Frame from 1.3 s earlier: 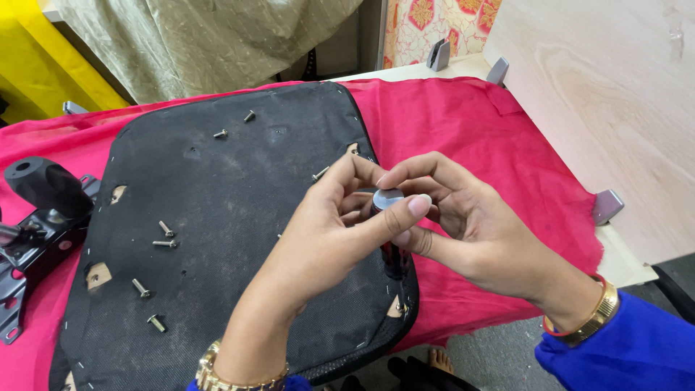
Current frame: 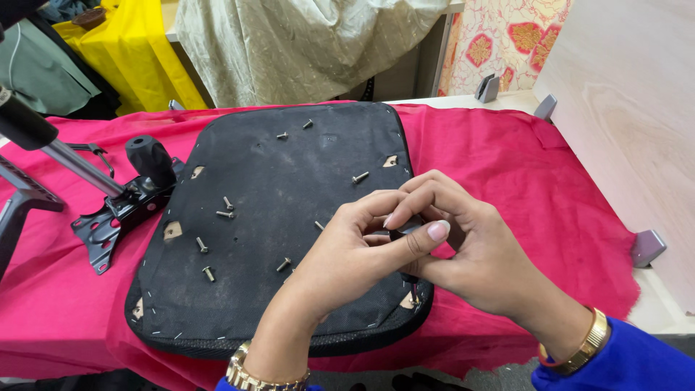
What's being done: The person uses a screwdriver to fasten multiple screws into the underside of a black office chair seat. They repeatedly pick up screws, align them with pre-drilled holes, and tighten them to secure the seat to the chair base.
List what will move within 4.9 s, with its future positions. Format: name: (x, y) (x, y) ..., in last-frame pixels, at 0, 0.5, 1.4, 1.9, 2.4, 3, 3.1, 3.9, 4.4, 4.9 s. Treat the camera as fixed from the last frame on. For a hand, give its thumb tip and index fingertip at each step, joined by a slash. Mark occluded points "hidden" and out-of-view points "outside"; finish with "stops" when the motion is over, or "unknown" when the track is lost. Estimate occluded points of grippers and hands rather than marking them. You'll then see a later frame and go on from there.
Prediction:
black and red screwdriver: (409, 266) (406, 264) (388, 237) (397, 230) (413, 234) (409, 240) (407, 239) (398, 233) (415, 235) (409, 226)
silver screw: (416, 302) (415, 312) (392, 287) (404, 279) (404, 279) (401, 280) (400, 280) (402, 270) (402, 278) (384, 276)
left hand: (438, 231)/(437, 222) (437, 205)/(435, 207) (416, 183)/(430, 196) (423, 218)/(432, 216) (418, 199)/(436, 205) (386, 230)/(368, 201) (391, 235)/(374, 209) (385, 244)/(379, 202) (391, 220)/(373, 192) (388, 228)/(387, 201)
right hand: (397, 260)/(397, 225) (390, 242)/(384, 212) (382, 217)/(405, 162) (377, 249)/(393, 178) (386, 243)/(404, 177) (413, 232)/(409, 199) (413, 223)/(404, 192) (384, 219)/(371, 194) (428, 184)/(409, 183) (454, 175)/(419, 181)

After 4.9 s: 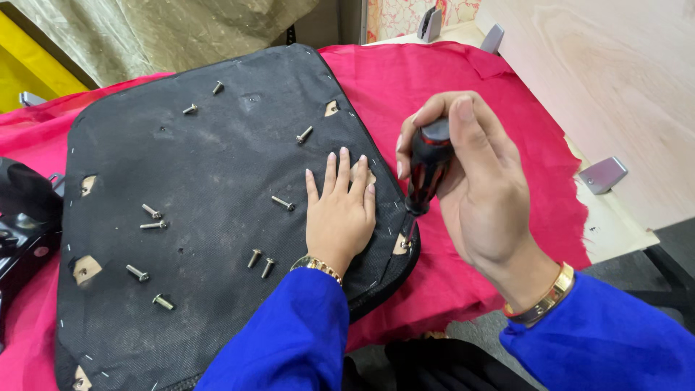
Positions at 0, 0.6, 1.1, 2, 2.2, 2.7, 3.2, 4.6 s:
black and red screwdriver: (424, 179) (448, 171) (434, 157) (433, 157) (433, 166) (438, 172) (442, 165) (437, 164)
silver screw: (407, 245) (465, 221) (455, 205) (440, 207) (438, 213) (440, 218) (442, 217) (441, 212)
left hand: (371, 186)/(362, 157) (370, 184)/(358, 154) (365, 179)/(358, 166) (361, 153)/(348, 145) stops
right hand: (472, 102)/(424, 120) (440, 121)/(402, 132) (436, 112)/(402, 115) (460, 98)/(410, 110) (437, 127)/(409, 127) (449, 116)/(422, 126) (452, 110)/(424, 113) (456, 116)/(421, 118)

